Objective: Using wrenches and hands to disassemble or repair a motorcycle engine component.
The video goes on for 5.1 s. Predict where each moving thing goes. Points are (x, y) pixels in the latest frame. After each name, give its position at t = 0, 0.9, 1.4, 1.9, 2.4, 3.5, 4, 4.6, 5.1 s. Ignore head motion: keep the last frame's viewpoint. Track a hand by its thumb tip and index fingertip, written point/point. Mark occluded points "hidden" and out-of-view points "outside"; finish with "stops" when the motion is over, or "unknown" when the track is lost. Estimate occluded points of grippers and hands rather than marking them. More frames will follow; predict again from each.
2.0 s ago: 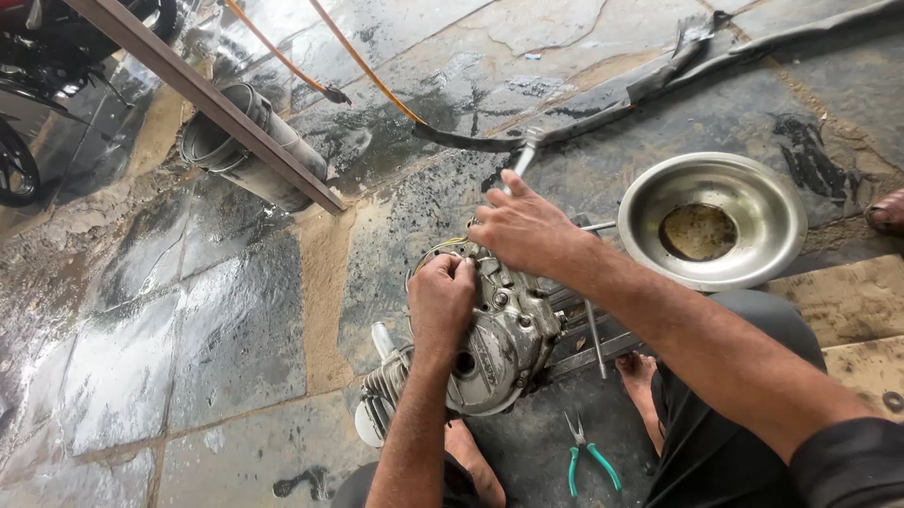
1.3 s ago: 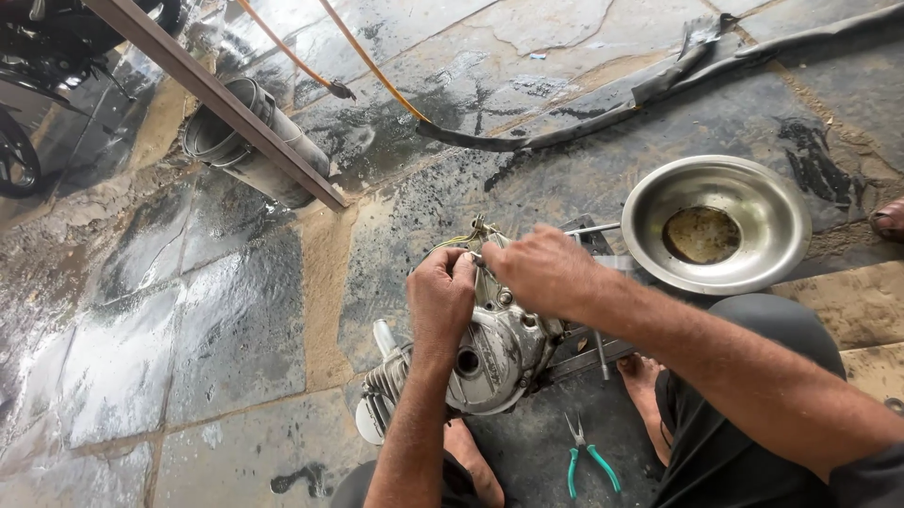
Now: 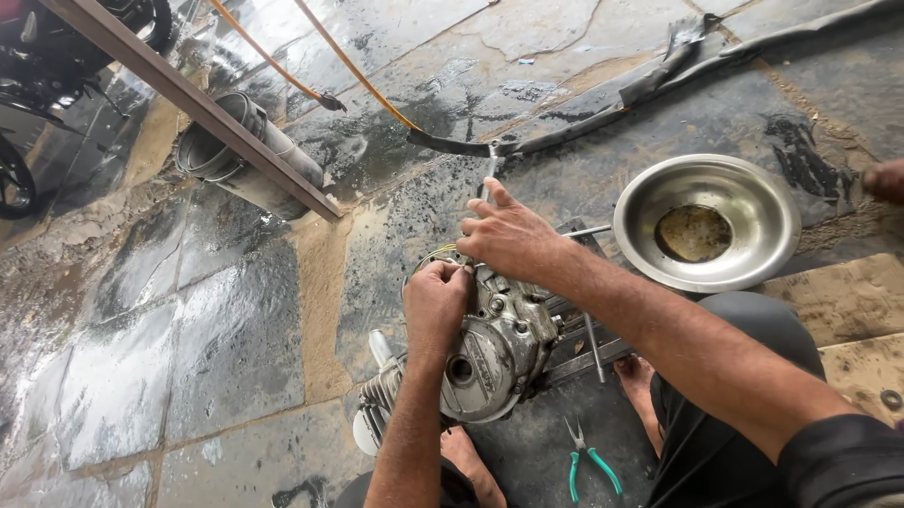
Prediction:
silver ring spanner: (486, 190) (485, 193) (494, 192) (504, 191) (546, 231) (516, 191) (540, 278) (497, 191) (542, 256)
right hand: (484, 246)/(479, 247) (485, 249)/(478, 246) (496, 282)/(499, 274) (489, 257)/(488, 249) (504, 264)/(498, 255) (491, 239)/(493, 250) (523, 285)/(515, 272) (493, 241)/(486, 241) (508, 264)/(502, 257)

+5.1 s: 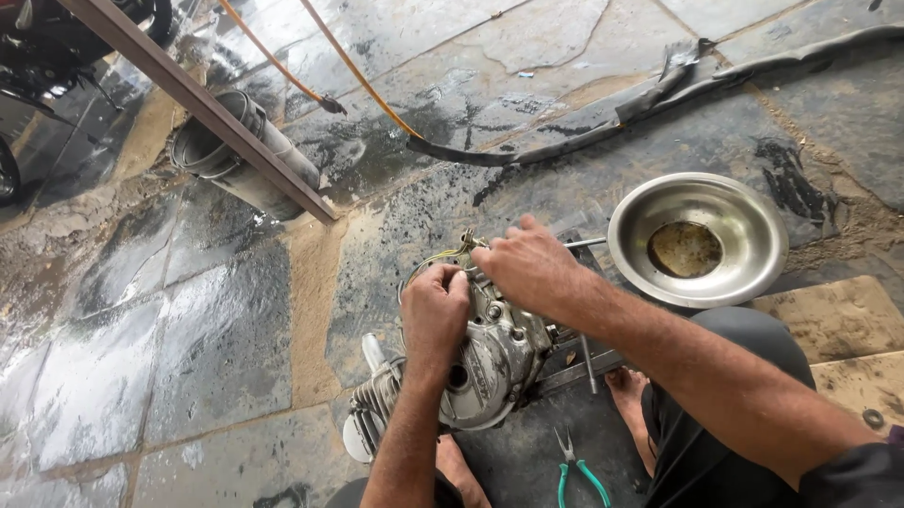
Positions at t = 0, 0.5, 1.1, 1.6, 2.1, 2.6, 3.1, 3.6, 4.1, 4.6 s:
silver ring spanner: (537, 265) (511, 237) (483, 205) (503, 227) (526, 251) (526, 238) (518, 221) (501, 210) (532, 290) (483, 203)
left hand: (458, 274)/(460, 272) (458, 275)/(459, 279) (461, 276)/(459, 284) (462, 273)/(460, 276) (458, 275)/(448, 252) (450, 269)/(458, 283) (459, 275)/(460, 277) (460, 278)/(461, 283) (458, 274)/(458, 272) (461, 276)/(458, 280)
right hand: (504, 272)/(498, 265) (513, 304)/(504, 284) (477, 258)/(475, 253) (505, 295)/(502, 286) (476, 276)/(483, 272) (493, 262)/(495, 257) (491, 263)/(482, 263) (492, 253)/(486, 260) (511, 300)/(507, 291) (484, 249)/(479, 248)

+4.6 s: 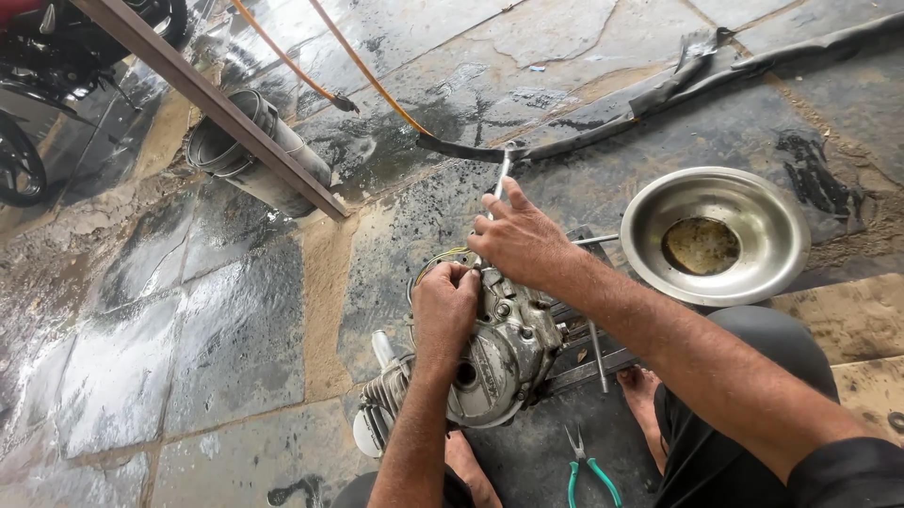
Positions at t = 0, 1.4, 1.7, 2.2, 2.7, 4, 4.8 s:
silver ring spanner: (496, 198) hidden (550, 250) (547, 262) (524, 206) hidden (534, 225)
right hand: (497, 244)/(491, 243) (518, 304)/(513, 291) (513, 277)/(510, 271) (519, 300)/(521, 285) (501, 257)/(498, 254) (511, 304)/(510, 289) (507, 273)/(509, 264)

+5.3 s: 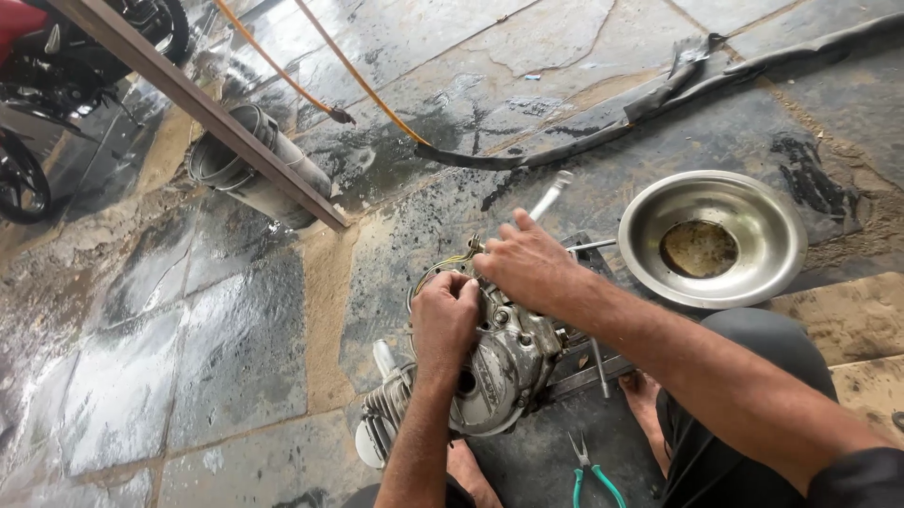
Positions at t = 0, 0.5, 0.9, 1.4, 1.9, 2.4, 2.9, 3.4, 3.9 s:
silver ring spanner: (528, 220) (519, 213) (512, 207) (504, 209) (495, 210) (540, 263) (529, 241) (521, 218) (540, 253)
right hand: (504, 274)/(500, 268) (506, 306)/(504, 291) (496, 265)/(489, 266) (495, 306)/(505, 298) (485, 266)/(481, 263) (508, 293)/(506, 279) (501, 276)/(498, 269) (496, 275)/(489, 272) (497, 288)/(503, 280)

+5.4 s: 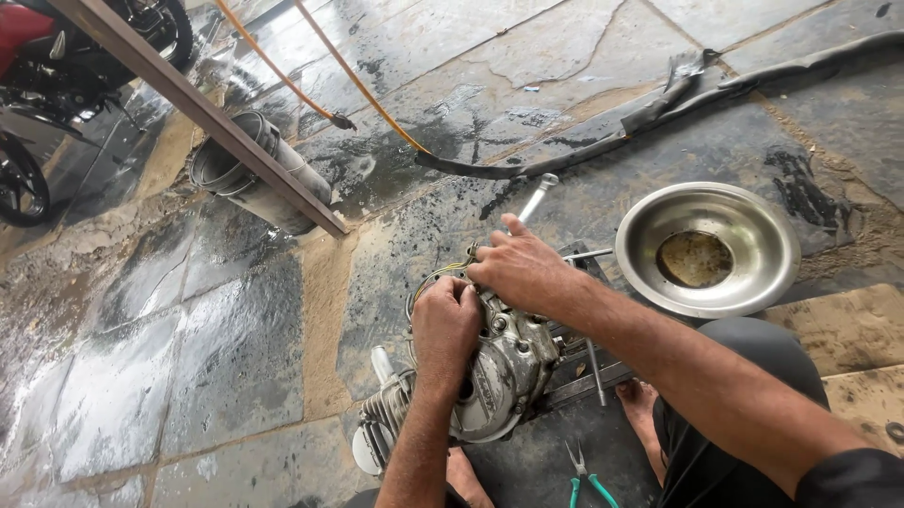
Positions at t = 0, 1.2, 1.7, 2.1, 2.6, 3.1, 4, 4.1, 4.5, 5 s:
silver ring spanner: (517, 223) (538, 269) (533, 233) (497, 218) (495, 220) (493, 222) (498, 219) (498, 219) (500, 217) hidden
right hand: (495, 284)/(488, 280) (494, 294)/(498, 284) (497, 284)/(491, 278) (491, 280)/(483, 283) (511, 312)/(501, 300) (486, 277)/(475, 283) (516, 318)/(504, 300) (517, 311)/(505, 298) (489, 272)/(486, 277) (514, 300)/(506, 292)

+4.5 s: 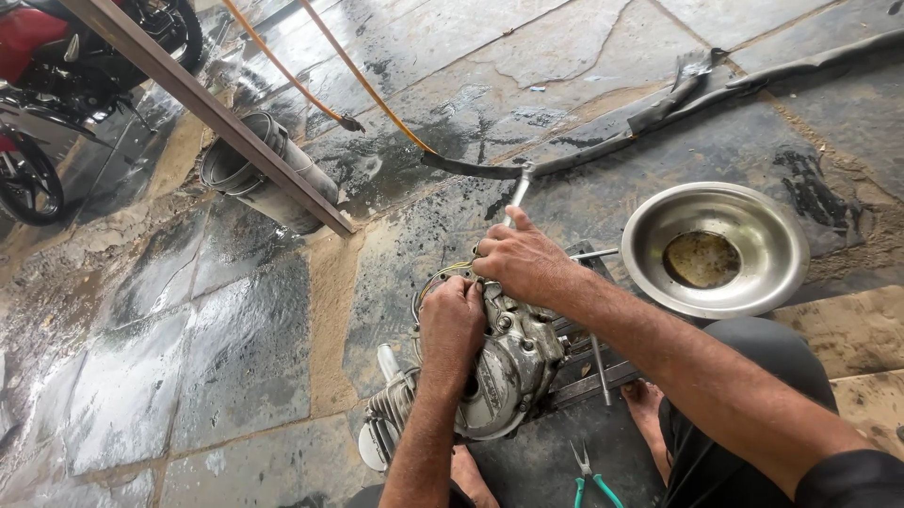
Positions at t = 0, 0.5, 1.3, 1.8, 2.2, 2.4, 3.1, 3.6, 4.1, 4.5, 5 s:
silver ring spanner: (508, 216) hidden hidden (490, 218) (528, 241) (548, 252) hidden hidden (495, 215) (551, 285) hidden
right hand: (497, 270)/(494, 275) (521, 298)/(513, 290) (522, 309)/(512, 295) (489, 270)/(483, 272) (516, 304)/(513, 293) (506, 286)/(505, 280) (519, 309)/(510, 301) (512, 301)/(509, 297) (487, 265)/(493, 266) (508, 295)/(504, 286) (518, 311)/(517, 303)

